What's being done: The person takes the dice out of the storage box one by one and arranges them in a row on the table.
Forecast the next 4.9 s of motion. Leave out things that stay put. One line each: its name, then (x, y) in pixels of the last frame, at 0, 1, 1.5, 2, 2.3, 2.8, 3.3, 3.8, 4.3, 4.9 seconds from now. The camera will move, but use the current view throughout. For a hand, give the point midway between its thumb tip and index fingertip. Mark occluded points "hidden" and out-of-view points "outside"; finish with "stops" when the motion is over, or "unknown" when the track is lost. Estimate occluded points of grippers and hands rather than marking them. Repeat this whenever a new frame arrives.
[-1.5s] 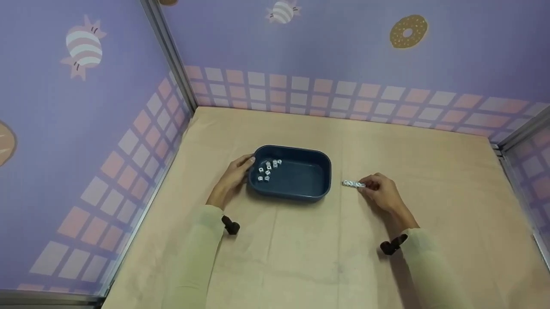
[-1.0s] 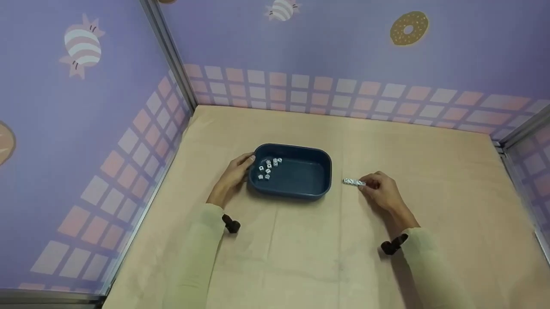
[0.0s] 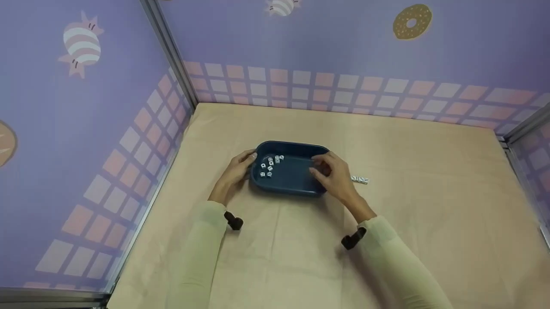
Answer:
small white die: (269, 174) (269, 174) (273, 177) (273, 177) (273, 178) (273, 177) (294, 165) (365, 166) (371, 178) (370, 180)
right hand: (308, 161) (268, 171) (269, 173) (270, 174) (271, 175) (270, 174) (291, 164) (360, 164) (369, 177) (365, 178)

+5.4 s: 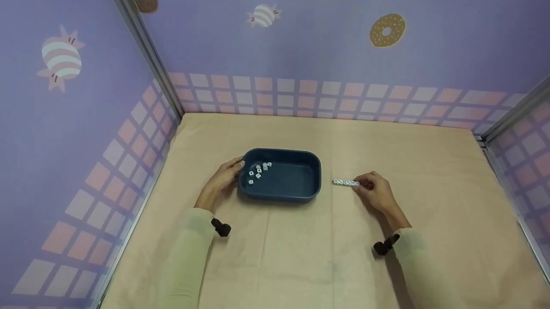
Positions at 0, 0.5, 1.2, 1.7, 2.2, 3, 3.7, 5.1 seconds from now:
right hand: (351, 181) (350, 181) (352, 179) (352, 178) (352, 179) (311, 158) (268, 161) (265, 169)

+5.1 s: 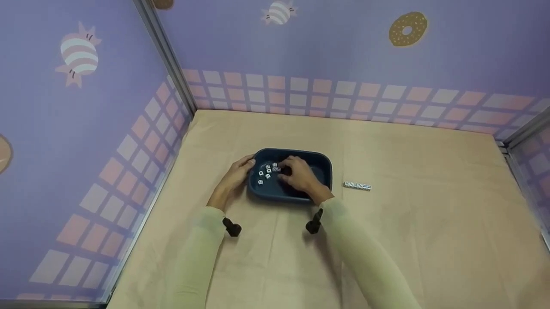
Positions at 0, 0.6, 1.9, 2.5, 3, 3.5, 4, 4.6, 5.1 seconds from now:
small white die: (278, 169) (281, 176) (370, 176) (375, 187) stops
right hand: (275, 168) (277, 173) (364, 173) (371, 185) (368, 185) (367, 185) (366, 185) (352, 173) (297, 174)

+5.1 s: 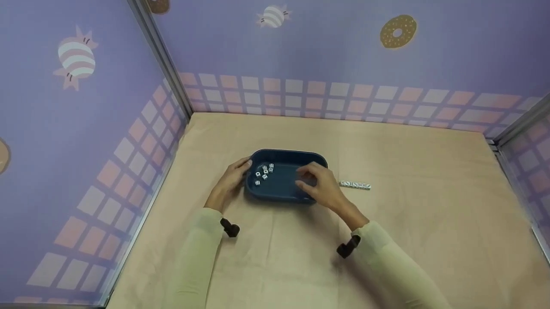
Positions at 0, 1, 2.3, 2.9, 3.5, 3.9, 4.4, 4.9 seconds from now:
small white die: (271, 169) (271, 169) (273, 180) (274, 180) (299, 176) (349, 173) (374, 183) (373, 187)
right hand: (294, 174) (265, 168) (271, 177) (270, 177) (296, 174) (344, 171) (370, 181) (369, 184)

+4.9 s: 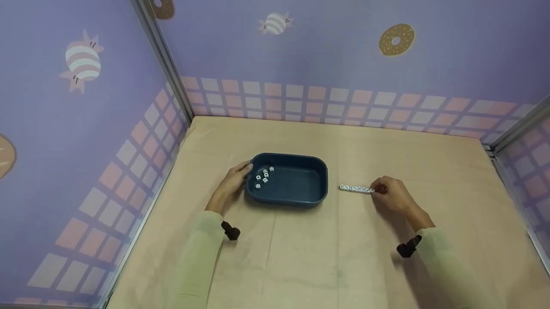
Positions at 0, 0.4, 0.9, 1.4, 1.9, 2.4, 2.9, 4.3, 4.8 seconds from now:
small white die: (272, 169) (272, 169) (272, 169) (272, 169) (272, 169) (272, 169) (272, 169) (284, 181) (324, 174)
right hand: (369, 188) (366, 188) (366, 189) (347, 172) (299, 167) (274, 166) (270, 164) (280, 176) (320, 171)

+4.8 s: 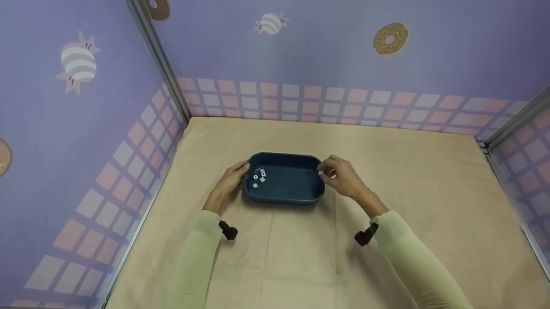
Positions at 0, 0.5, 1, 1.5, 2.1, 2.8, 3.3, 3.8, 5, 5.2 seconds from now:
small white die: (321, 173) (366, 179) (376, 187) stops
right hand: (317, 170) (362, 176) (371, 184) (369, 186) (367, 187) (366, 186) (364, 178) (308, 171) (259, 178) (258, 179)

